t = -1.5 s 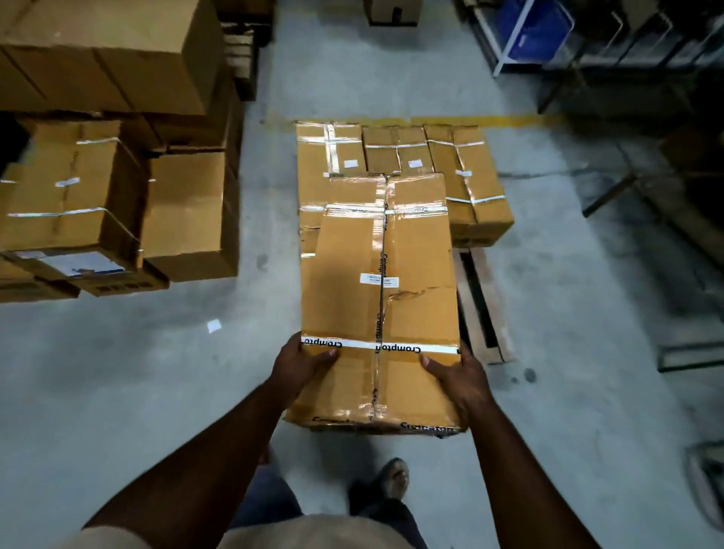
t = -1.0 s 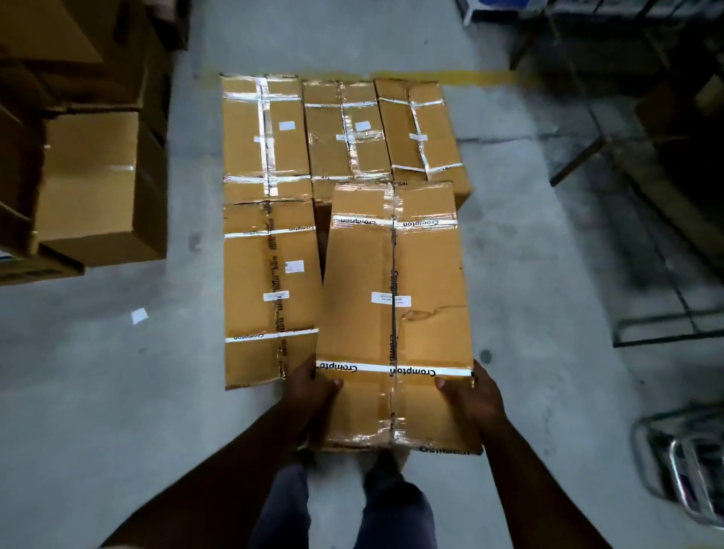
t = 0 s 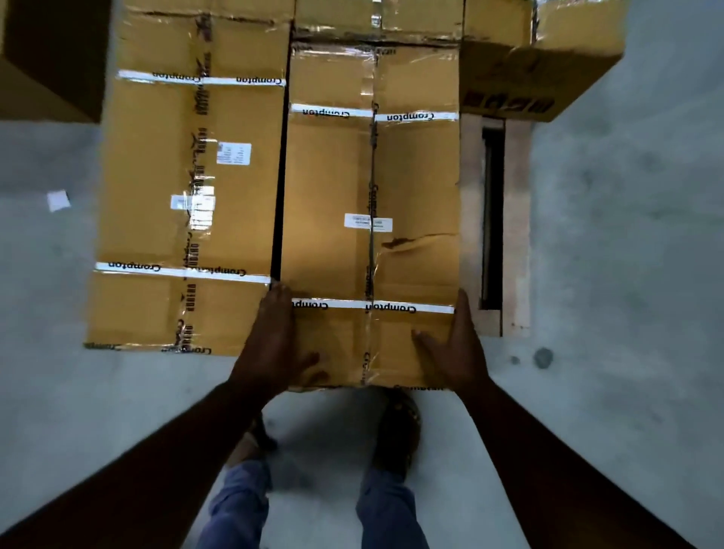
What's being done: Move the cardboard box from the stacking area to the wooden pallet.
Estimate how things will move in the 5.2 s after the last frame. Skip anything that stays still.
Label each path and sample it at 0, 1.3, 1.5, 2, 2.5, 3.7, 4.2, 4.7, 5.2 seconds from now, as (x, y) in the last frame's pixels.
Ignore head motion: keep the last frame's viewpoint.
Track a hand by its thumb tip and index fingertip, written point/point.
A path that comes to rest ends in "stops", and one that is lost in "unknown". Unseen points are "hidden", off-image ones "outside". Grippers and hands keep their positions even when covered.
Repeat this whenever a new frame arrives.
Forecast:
left hand: (324, 361)/(288, 288) (303, 370)/(286, 324) (258, 395)/(243, 349) unknown
right hand: (413, 328)/(457, 287) (387, 379)/(388, 308) (327, 399)/(316, 350) unknown

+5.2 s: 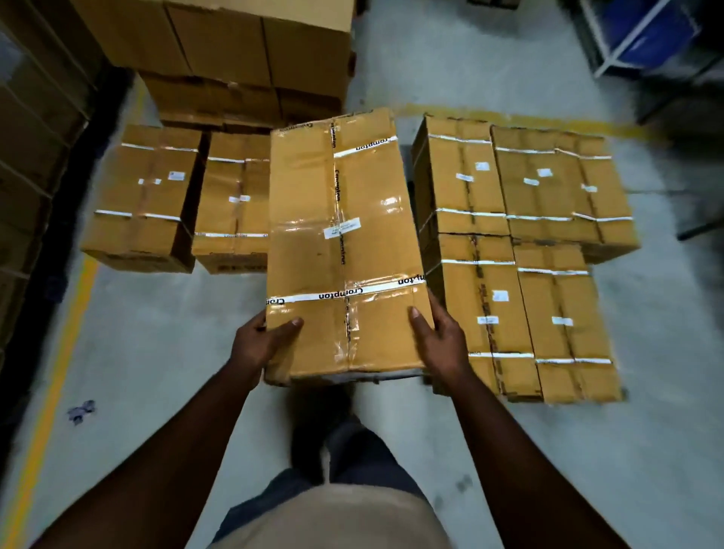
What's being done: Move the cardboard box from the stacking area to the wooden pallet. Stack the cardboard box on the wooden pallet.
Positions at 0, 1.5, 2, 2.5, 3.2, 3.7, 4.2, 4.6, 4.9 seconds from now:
cardboard box with white Crompton straps: (343, 243) outside (696, 331) (637, 320) (625, 313) (628, 312) stops
left hand: (301, 321)/(289, 312) outside (706, 398)/(676, 369) (657, 398)/(634, 365) (622, 394)/(606, 364) (633, 397)/(610, 362) outside (723, 456)/(723, 442) (667, 502)/(674, 495)
right hand: (413, 309)/(418, 288) outside outside (691, 364)/(683, 355) (667, 390)/(673, 354) (666, 394)/(661, 358) outside outside (716, 433)/(703, 420)

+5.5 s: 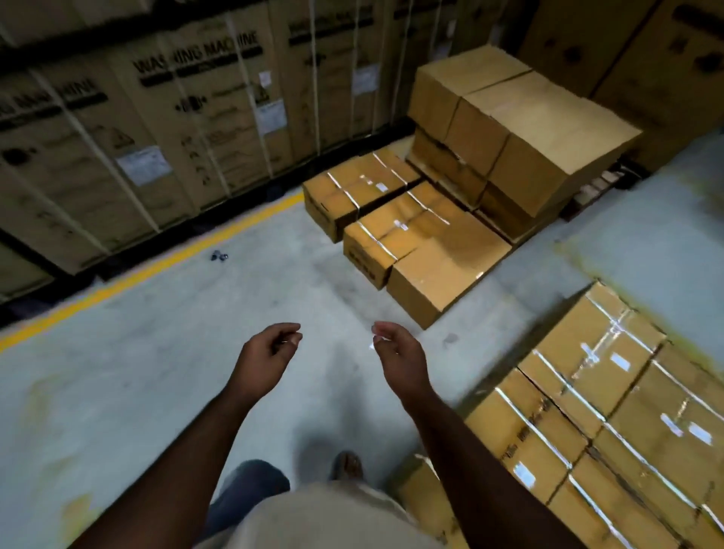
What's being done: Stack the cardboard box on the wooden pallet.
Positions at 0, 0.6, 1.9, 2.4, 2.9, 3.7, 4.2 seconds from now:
strapped cardboard box with brown tape: (360, 190) (360, 190) (361, 183) (341, 124) (388, 154) (554, 294) (664, 407)
left hand: (299, 340)/(300, 330) (259, 187)/(263, 180) (319, 189)/(315, 188) (298, 123)/(292, 127) (323, 147)/(326, 151) (481, 274)/(475, 277) (594, 419)/(582, 399)
right hand: (377, 341)/(373, 329) (325, 202)/(325, 196) (343, 209)/(346, 214) (340, 146)/(350, 151) (360, 185)/(377, 188) (558, 367)/(578, 369) outside

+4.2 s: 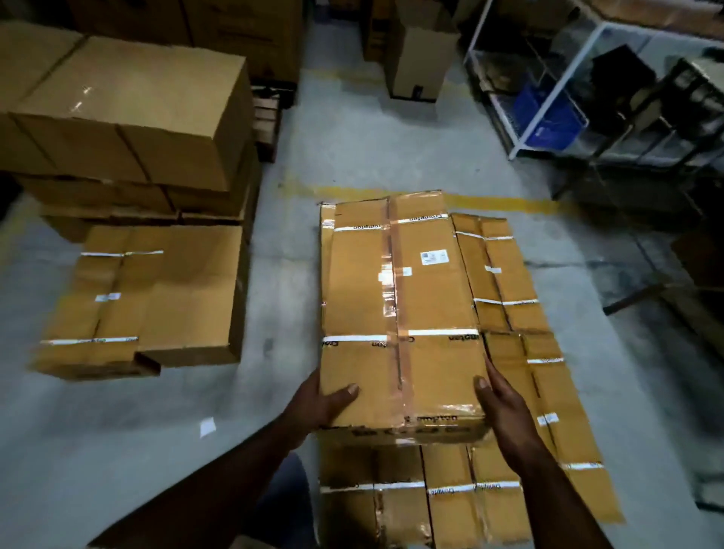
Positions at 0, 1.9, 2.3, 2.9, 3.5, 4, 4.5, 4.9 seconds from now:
strapped cardboard box with brown tape: (398, 306) (370, 246) stops
strapped cardboard box with clear tape: (104, 303) (104, 303) (104, 303) (104, 303) (104, 303) (104, 303) (97, 291) (80, 288)
left hand: (359, 387)/(346, 366) (316, 304)/(322, 316) (313, 379)/(319, 384) outside outside (52, 348)/(41, 344) (60, 337)/(25, 344) (25, 330)/(6, 343)
right hand: (477, 383)/(483, 357) (422, 324)/(409, 326) (382, 368)/(376, 374) (128, 519)/(115, 519) outside (81, 328)/(97, 328) (99, 329)/(125, 332) (90, 329)/(114, 315)

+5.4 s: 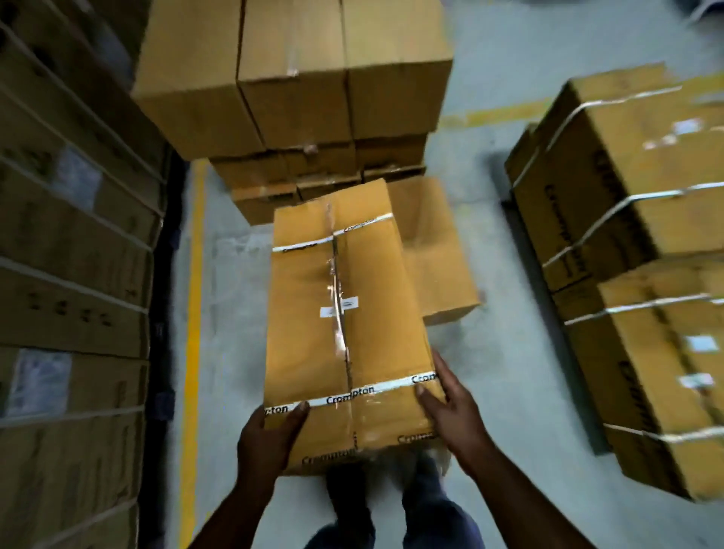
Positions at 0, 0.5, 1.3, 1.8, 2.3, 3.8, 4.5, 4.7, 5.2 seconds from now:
strapped cardboard box with clear tape: (343, 323) (696, 420) outside outside outside outside stops
left hand: (306, 406)/(292, 411) outside outside outside outside outside outside outside outside
right hand: (418, 388)/(429, 351) outside outside outside outside outside outside outside outside

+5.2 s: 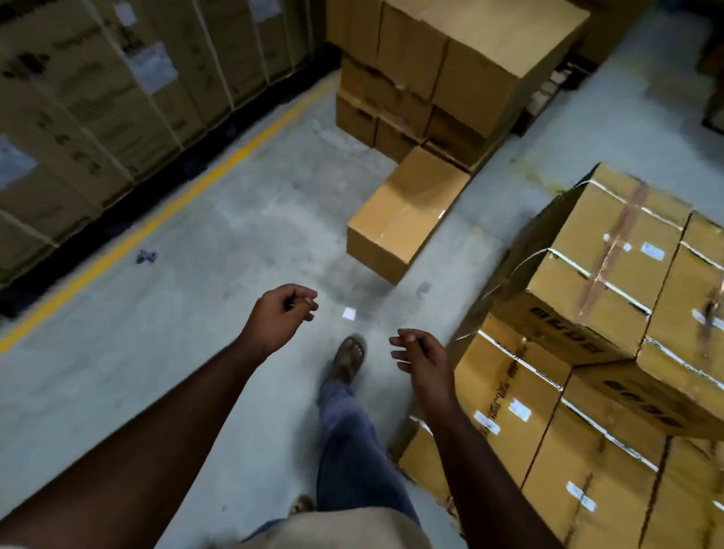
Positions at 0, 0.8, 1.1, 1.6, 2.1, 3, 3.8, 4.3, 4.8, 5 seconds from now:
plain taped cardboard box: (407, 209) (402, 211) (399, 204) (401, 177) (483, 289) outside outside outside outside outside
left hand: (305, 304)/(316, 301) (369, 229)/(354, 227) (364, 221)/(354, 218) (314, 215)/(319, 198) (336, 356)/(349, 319) outside outside outside outside outside
right hand: (408, 336)/(398, 335) (401, 248)/(426, 256) (398, 242)/(411, 249) (373, 262)/(398, 258) (445, 447)/(494, 433) outside outside outside outside outside

